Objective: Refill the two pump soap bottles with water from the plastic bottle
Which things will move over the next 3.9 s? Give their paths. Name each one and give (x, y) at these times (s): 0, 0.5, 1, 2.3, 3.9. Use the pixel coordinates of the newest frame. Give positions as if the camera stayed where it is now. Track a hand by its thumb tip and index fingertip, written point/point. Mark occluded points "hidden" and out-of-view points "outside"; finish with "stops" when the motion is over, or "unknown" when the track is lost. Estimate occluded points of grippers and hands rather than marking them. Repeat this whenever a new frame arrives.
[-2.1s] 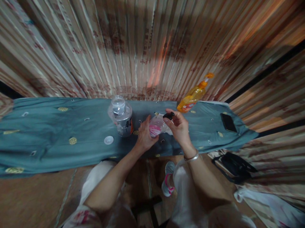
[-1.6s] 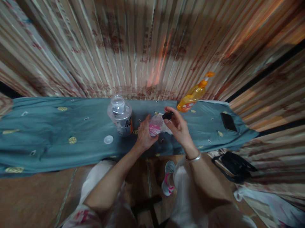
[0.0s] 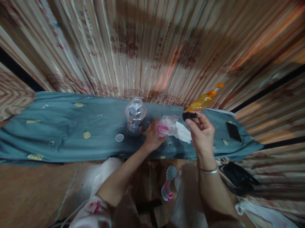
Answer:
small clear soap bottle with pink label: (165, 127) (159, 127) (160, 128) (167, 125) (159, 123)
black pump head: (190, 116) (156, 117) (151, 117) stops
left hand: (165, 137)/(158, 118) (161, 137)/(154, 120) (162, 138)/(155, 122) (170, 138)/(155, 119) (163, 136)/(152, 121)
right hand: (184, 120)/(188, 114) (155, 117)/(156, 116) (153, 120)/(155, 116) (164, 135)/(166, 129) (159, 131)/(156, 132)

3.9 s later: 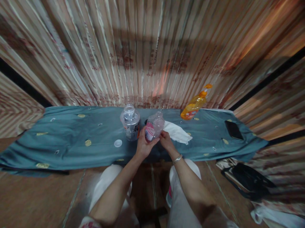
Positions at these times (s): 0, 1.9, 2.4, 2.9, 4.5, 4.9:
small clear soap bottle with pink label: (154, 127) (153, 124) (158, 127) (158, 128) (177, 121) (178, 121)
large clear water bottle with silver and orange label: (131, 124) (131, 124) (131, 124) (131, 124) (145, 120) (149, 117)
left hand: (158, 138)/(147, 126) (157, 136)/(146, 123) (162, 138)/(152, 124) (163, 141)/(154, 128) (153, 135)/(143, 125) (155, 135)/(146, 125)

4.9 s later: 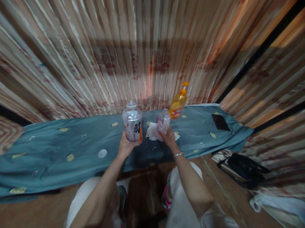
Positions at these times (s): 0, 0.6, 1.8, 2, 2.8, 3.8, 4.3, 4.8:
small clear soap bottle with pink label: (163, 122) (164, 121) (165, 116) (166, 118) (164, 120) (161, 120) stops
large clear water bottle with silver and orange label: (132, 123) (136, 118) (137, 116) (138, 117) (136, 117) (132, 117) stops
left hand: (140, 141)/(131, 132) (134, 135)/(129, 127) (124, 124)/(126, 123) (125, 124)/(125, 122) (116, 118)/(123, 119) (112, 117)/(118, 117) stops
right hand: (159, 131)/(162, 127) (159, 131)/(163, 127) (160, 126)/(164, 122) stops

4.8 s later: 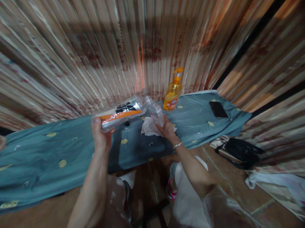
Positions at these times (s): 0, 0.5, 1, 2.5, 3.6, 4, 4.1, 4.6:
large clear water bottle with silver and orange label: (121, 113) (121, 113) (120, 110) (118, 110) stops
left hand: (98, 115)/(103, 116) (99, 114)/(101, 115) (99, 110)/(101, 110) (96, 111)/(101, 111) (94, 111)/(98, 111) stops

